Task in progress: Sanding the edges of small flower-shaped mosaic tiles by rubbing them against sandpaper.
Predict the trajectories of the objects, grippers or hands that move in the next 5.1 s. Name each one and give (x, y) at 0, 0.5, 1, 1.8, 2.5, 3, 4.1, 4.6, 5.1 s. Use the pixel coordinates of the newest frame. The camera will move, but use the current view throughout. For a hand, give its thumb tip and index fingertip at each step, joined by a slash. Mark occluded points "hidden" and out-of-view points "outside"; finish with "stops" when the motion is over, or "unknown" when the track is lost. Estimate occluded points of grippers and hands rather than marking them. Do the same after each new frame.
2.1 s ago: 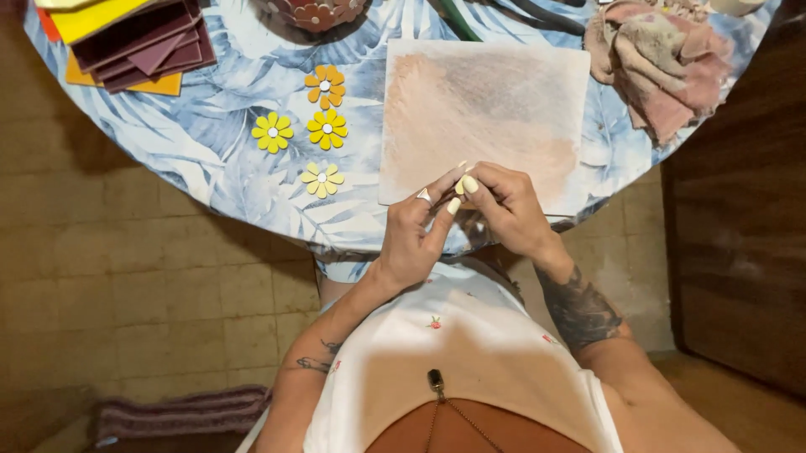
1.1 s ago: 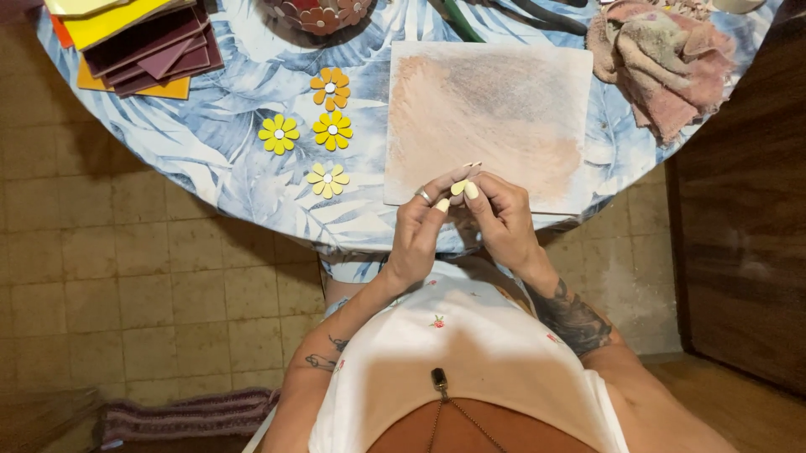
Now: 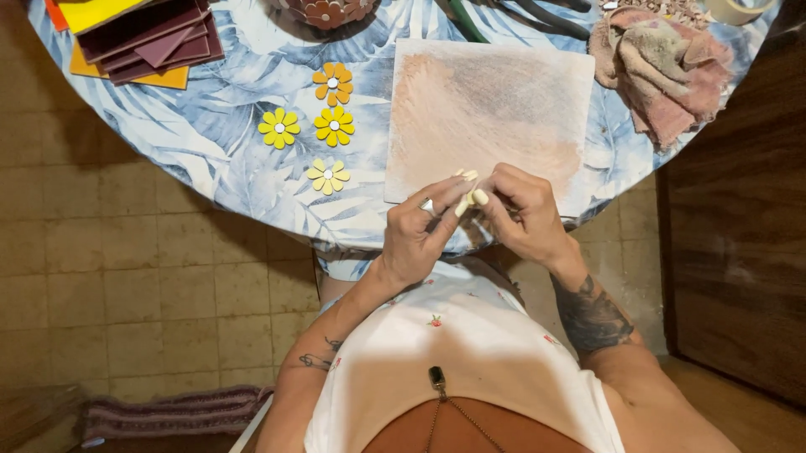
pale yellow petal tile: (469, 199) (468, 198) hidden hidden hidden hidden hidden hidden (332, 145)
left hand: (460, 204)/(472, 181) (456, 201)/(458, 196) (458, 215)/(454, 196) (478, 264)/(473, 200) (478, 266)/(474, 200) (472, 266)/(471, 201) (488, 212)/(485, 172) (472, 236)/(461, 209) (290, 201)/(294, 182)
right hand: (477, 192)/(481, 206) (484, 182)/(485, 216) (468, 181)/(476, 195) (533, 168)/(547, 162) (519, 162)/(528, 162) (549, 171)/(556, 167) (510, 175)/(522, 196) (469, 165)/(468, 172) (337, 149)/(334, 141)

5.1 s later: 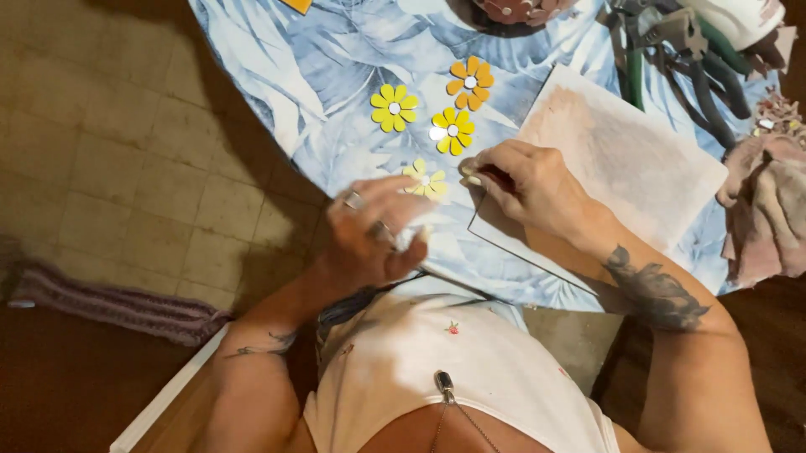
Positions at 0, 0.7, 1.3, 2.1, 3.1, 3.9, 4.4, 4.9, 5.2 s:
pale yellow petal tile: (467, 170) (473, 170) (442, 163) (435, 162) stops
left hand: (427, 237)/(432, 210) (390, 152)/(390, 123) (379, 149)/(381, 118) (356, 138)/(380, 127) (362, 144)/(389, 132) (373, 146)/(395, 139) (378, 148)/(401, 145) stops
right hand: (470, 175)/(471, 165) (474, 167)/(477, 150) (441, 149)/(440, 143) (442, 141)/(428, 136) (434, 155)/(423, 141) (454, 149)/(443, 142) (450, 165)/(444, 154) (454, 161)/(445, 149) (451, 158)/(445, 147)

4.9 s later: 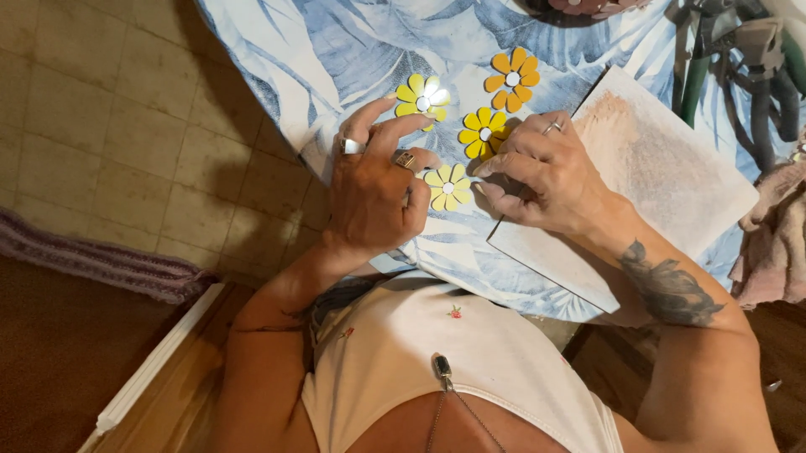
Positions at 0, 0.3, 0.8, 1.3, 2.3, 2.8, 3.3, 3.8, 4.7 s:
left hand: (407, 172)/(431, 166) (406, 173)/(430, 166) (393, 173)/(407, 144) (575, 353)/(581, 351) (397, 172)/(410, 143) (402, 170)/(412, 140) (579, 287)/(602, 268) (697, 362)/(746, 363) (426, 246)/(419, 172)
right hand: (485, 182)/(477, 169) (483, 180)/(478, 168) (540, 240)/(541, 215) (567, 336)/(559, 260) (492, 185)/(474, 173) (496, 187)/(479, 174) (622, 396)/(712, 382) (682, 367)/(753, 376) (578, 271)/(587, 248)

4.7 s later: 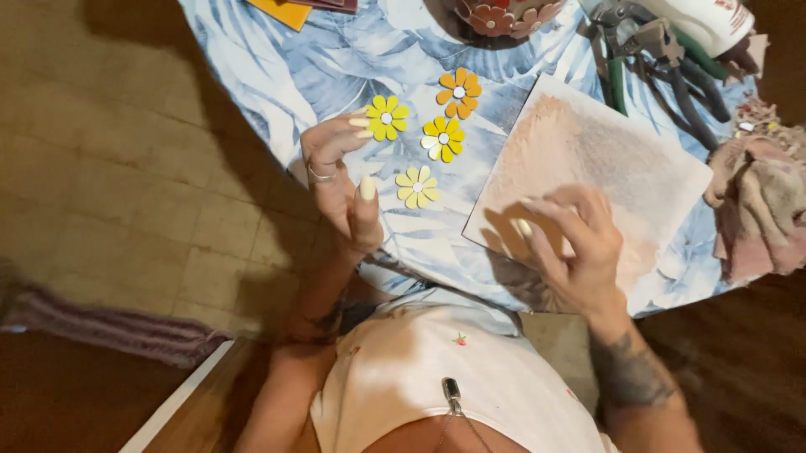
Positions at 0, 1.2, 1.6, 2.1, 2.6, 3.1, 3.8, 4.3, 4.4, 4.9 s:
small round white tile: (443, 138) (443, 138) (443, 138) (439, 135) (437, 131) (441, 138) (442, 140) (523, 203) (543, 220) (586, 260)
left hand: (373, 188)/(364, 135) (343, 155)/(345, 131) (348, 155)/(349, 131) (348, 157)/(352, 131) (355, 152)/(361, 130) (392, 170)/(386, 138) (399, 186)/(398, 164) (529, 216)/(528, 195) (542, 229)/(546, 216) (575, 263)/(597, 250)
right hand: (525, 226)/(528, 204) (435, 132)/(437, 126) (437, 131)/(439, 125) (436, 133)/(437, 127) (439, 132)/(441, 130) (464, 141)/(467, 134) (450, 142)/(452, 137) (528, 202)/(526, 200) (547, 215)/(545, 215) (589, 253)/(573, 267)

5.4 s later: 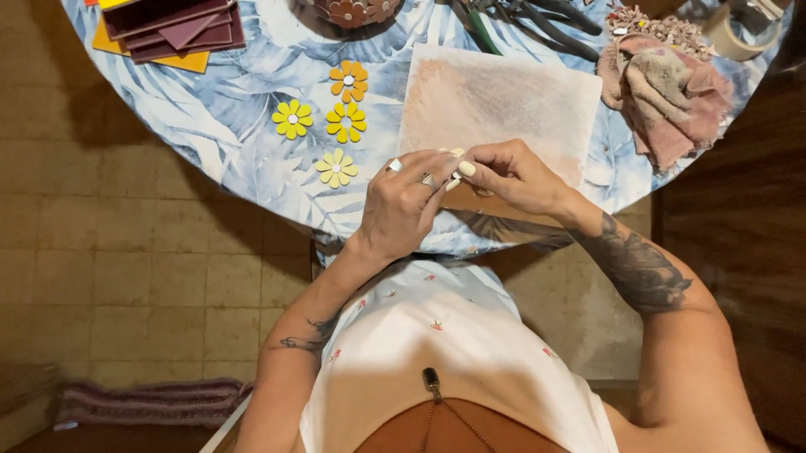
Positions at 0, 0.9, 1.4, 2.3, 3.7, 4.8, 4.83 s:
left hand: (448, 179)/(462, 162) (463, 255)/(464, 203) (460, 262)/(464, 205) stops
right hand: (461, 169)/(471, 192) (477, 184)/(485, 185) (505, 193)/(513, 194) (524, 206)/(526, 202) (514, 193)/(522, 195) (421, 106)/(431, 109) (429, 123)/(439, 125)

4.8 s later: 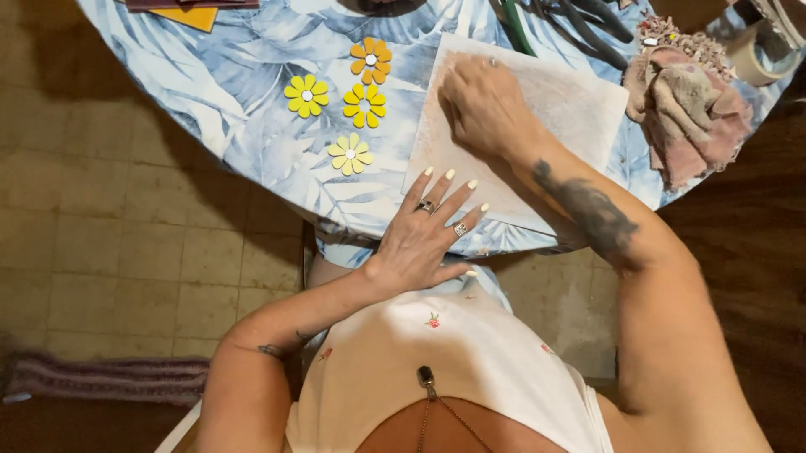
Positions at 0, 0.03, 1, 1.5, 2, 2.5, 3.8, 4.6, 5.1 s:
left hand: (469, 268)/(483, 209) (469, 268)/(482, 209) (502, 195)/(498, 180) (508, 216)/(496, 205) (489, 267)/(487, 209) (480, 276)/(482, 207) (499, 191)/(496, 172) (481, 256)/(484, 203) (479, 270)/(489, 204)
right hand: (448, 95)/(458, 100) (454, 114)/(464, 117) (509, 179)/(506, 204) (522, 189)/(520, 200) (464, 119)/(468, 128) (547, 204)/(548, 197) (500, 178)/(498, 200) (481, 171)/(489, 171) (548, 201)/(553, 199)

